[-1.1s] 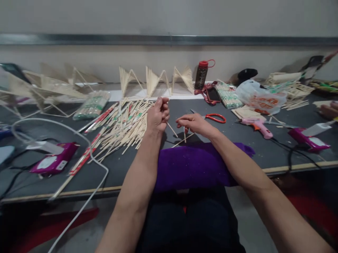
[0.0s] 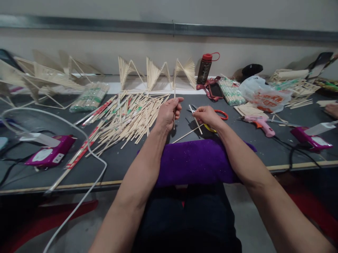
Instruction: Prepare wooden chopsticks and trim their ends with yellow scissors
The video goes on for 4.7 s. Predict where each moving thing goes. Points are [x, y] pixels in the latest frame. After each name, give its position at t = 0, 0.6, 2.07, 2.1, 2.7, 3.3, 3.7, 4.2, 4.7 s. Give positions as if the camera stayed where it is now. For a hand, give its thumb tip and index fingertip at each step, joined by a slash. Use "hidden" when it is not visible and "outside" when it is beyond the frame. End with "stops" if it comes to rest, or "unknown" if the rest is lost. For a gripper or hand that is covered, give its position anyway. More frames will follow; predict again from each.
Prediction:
long wooden chopstick: [175, 108] [182, 108] [189, 109] [189, 109] [187, 115] [183, 110] [190, 109] stops
short wooden chopstick: [196, 119] hidden [187, 111] [187, 112] [173, 107] [167, 104] [182, 111] [187, 111] [187, 114]
left hand: [178, 99]/[182, 100] [185, 109]/[188, 112] [190, 110]/[191, 108] [190, 111]/[191, 108] [174, 99]/[173, 103] [163, 95]/[162, 100] [186, 107]/[185, 106] [189, 111]/[191, 110] [189, 115]/[191, 115]
right hand: [192, 115]/[193, 118] [194, 128]/[192, 129] [185, 117]/[185, 120] [185, 117]/[185, 120] [184, 121]/[186, 124] [188, 120]/[188, 122] [188, 117]/[190, 121] [187, 117]/[188, 122] [185, 118]/[186, 124]

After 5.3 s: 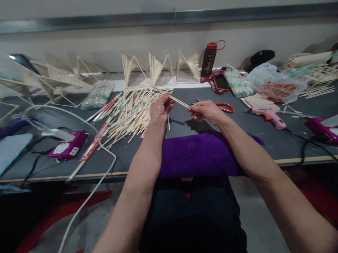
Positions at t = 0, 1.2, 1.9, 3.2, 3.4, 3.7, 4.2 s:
long wooden chopstick: [171, 98] [173, 96] [192, 102] [193, 107] [194, 106] [193, 108] [195, 109]
short wooden chopstick: [175, 99] [177, 97] [190, 106] [191, 111] [192, 111] [191, 112] [194, 114]
left hand: [169, 92]/[169, 95] [170, 90]/[171, 92] [192, 106]/[193, 108] [193, 109]/[192, 115] [194, 110]/[193, 115] [196, 109]/[193, 113] [197, 112]/[194, 117]
right hand: [191, 108]/[189, 111] [195, 108]/[194, 110] [192, 115]/[189, 115] [197, 102]/[195, 105] [199, 101]/[196, 105] [200, 99]/[197, 101] [199, 102]/[198, 105]

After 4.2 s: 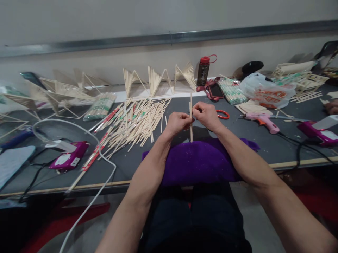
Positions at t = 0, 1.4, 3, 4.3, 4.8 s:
long wooden chopstick: [191, 117] [187, 112] [190, 114] [188, 110] [184, 109]
short wooden chopstick: [191, 122] [186, 117] [189, 117] [187, 115] [182, 115]
left hand: [193, 120]/[191, 125] [191, 114]/[189, 118] [193, 115]/[189, 120] [189, 116]/[190, 118] [188, 107]/[189, 111]
right hand: [195, 110]/[194, 114] [202, 107]/[204, 109] [268, 60]/[266, 52] [186, 104]/[187, 107] [185, 102]/[185, 104]

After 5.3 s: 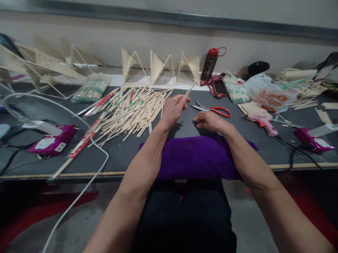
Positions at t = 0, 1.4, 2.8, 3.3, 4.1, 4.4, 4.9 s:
long wooden chopstick: [184, 100] hidden [174, 100] [183, 102] [174, 94] [179, 98] [183, 98]
short wooden chopstick: [182, 104] hidden [175, 107] [182, 106] hidden hidden hidden
scissors with yellow and red handles: [211, 111] [211, 111] [207, 117] [217, 102] [203, 112] stops
right hand: [198, 125]/[196, 122] [245, 91]/[246, 91] [207, 122]/[211, 104] [215, 107]/[212, 101] [198, 119]/[200, 105] stops

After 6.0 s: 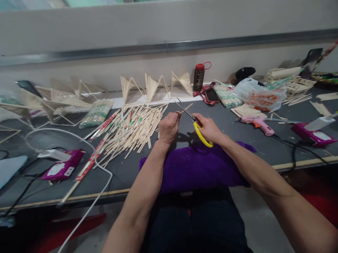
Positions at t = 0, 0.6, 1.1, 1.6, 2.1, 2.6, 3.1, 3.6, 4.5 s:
long wooden chopstick: [180, 115] [186, 114] [185, 119] [178, 128] [178, 122] stops
short wooden chopstick: hidden [174, 114] [177, 126] [187, 136] stops
scissors with yellow and red handles: [196, 124] [207, 118] [216, 115] [202, 129] [197, 127] stops
right hand: [198, 128]/[191, 118] [205, 126]/[198, 117] [213, 125]/[204, 114] [200, 132]/[193, 123] [192, 133]/[191, 118] [192, 135]/[192, 117] [192, 135]/[192, 117] [193, 132]/[191, 120] [193, 132]/[191, 120]

